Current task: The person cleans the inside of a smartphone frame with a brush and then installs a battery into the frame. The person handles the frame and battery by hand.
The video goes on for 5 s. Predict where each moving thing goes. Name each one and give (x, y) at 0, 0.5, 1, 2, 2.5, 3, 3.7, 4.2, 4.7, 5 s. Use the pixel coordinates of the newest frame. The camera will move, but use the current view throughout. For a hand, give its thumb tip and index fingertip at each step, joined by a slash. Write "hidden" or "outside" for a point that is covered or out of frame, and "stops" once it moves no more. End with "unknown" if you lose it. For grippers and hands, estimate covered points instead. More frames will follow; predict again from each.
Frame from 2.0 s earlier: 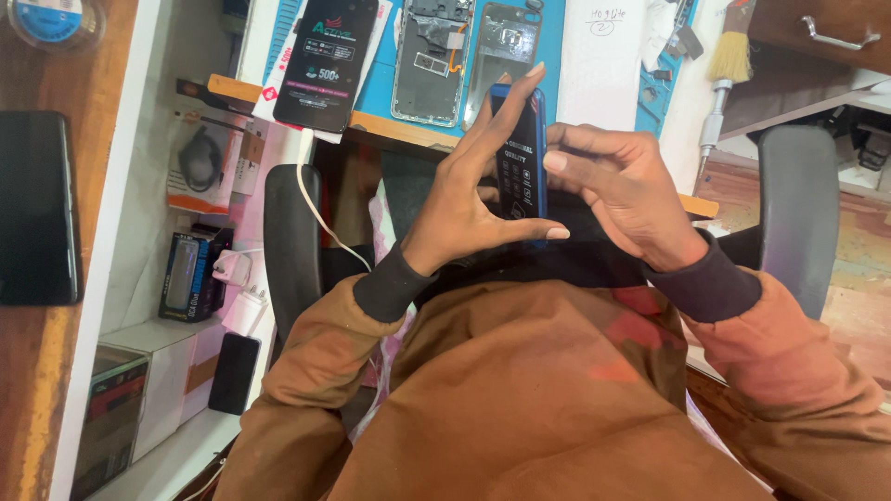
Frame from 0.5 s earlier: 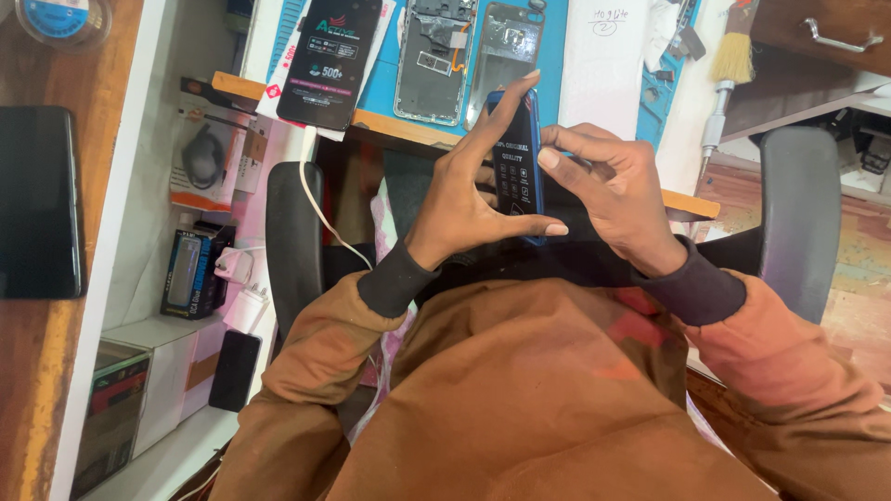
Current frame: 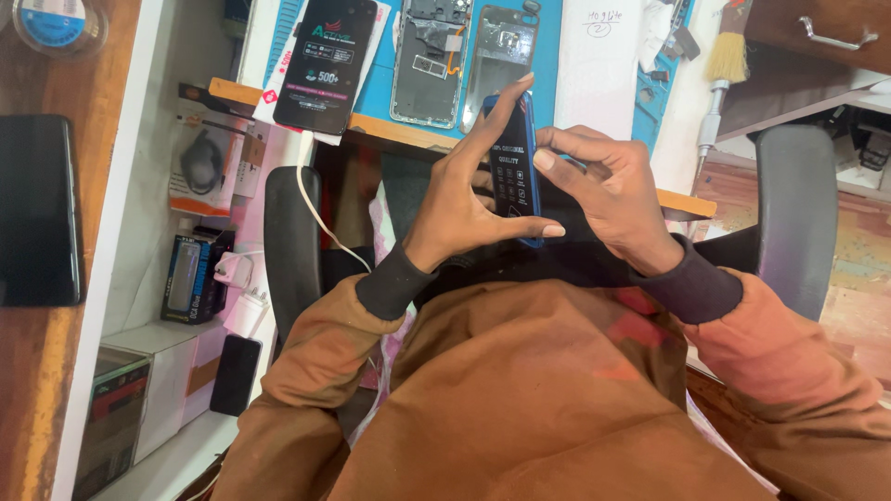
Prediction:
left hand: (561, 233)/(520, 78) (561, 235)/(519, 78) (562, 235)/(520, 80) (555, 230)/(514, 77) (554, 228)/(512, 74) (550, 229)/(512, 76) (550, 230)/(512, 77) (553, 222)/(512, 65) (490, 125)/(499, 98) (473, 116)/(508, 97)

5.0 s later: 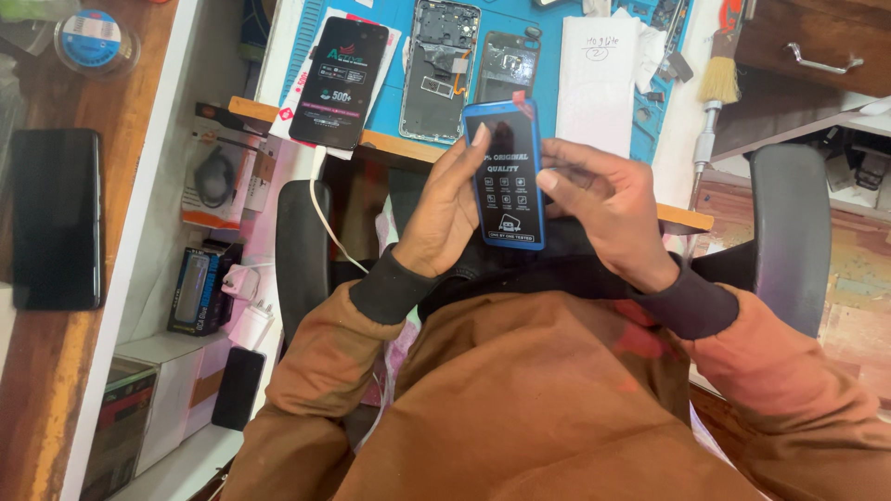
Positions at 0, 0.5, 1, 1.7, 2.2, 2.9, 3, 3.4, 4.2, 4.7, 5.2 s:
blue smartphone with open back and battery: (505, 175) (498, 205) (495, 212) (479, 225) (486, 223) (488, 229) (488, 229) (479, 219) (508, 154) (502, 161) (507, 153)
left hand: (477, 132)/(511, 114) (494, 163)/(508, 155) (493, 186)/(508, 191) (429, 168)/(537, 152) (443, 147)/(555, 140) (459, 166)/(551, 140) (461, 161)/(557, 140) (424, 140)/(530, 113) (470, 142)/(463, 94) (468, 149)/(441, 106) (478, 143)/(476, 121)
right hand: (549, 181)/(538, 144) (522, 214)/(516, 187) (521, 227)/(513, 209) (509, 243)/(528, 229) (520, 208)/(532, 190) (516, 213)/(530, 186) (515, 212)/(530, 186) (527, 207)/(554, 140) (523, 213)/(522, 187) stops

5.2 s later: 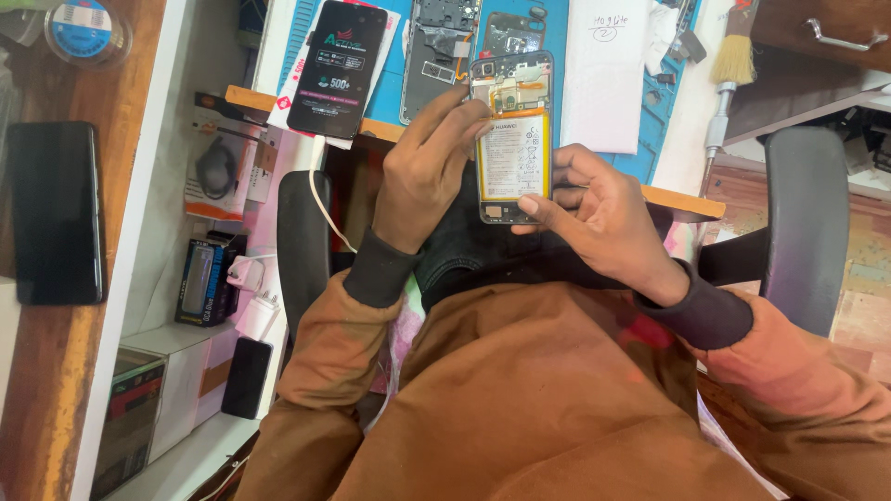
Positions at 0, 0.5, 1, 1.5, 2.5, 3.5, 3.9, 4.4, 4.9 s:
blue smartphone with open back and battery: (512, 138) (507, 142) (504, 143) (503, 149) (501, 152) (533, 169) (540, 173) (544, 179) (520, 153)
left hand: (483, 127)/(480, 105) (477, 123)/(471, 105) (470, 123)/(458, 72) (473, 131)/(461, 76) (469, 133)/(455, 77) (508, 151)/(504, 96) (515, 155)/(511, 99) (524, 165)/(517, 105) (483, 123)/(475, 78)
right hand: (529, 202)/(526, 174) (526, 203)/(524, 174) (524, 205)/(520, 177) (523, 209)/(517, 183) (521, 210)/(515, 184) (574, 149)/(558, 140) (580, 149)/(565, 144) (580, 153)/(564, 150) (550, 171)/(525, 165)

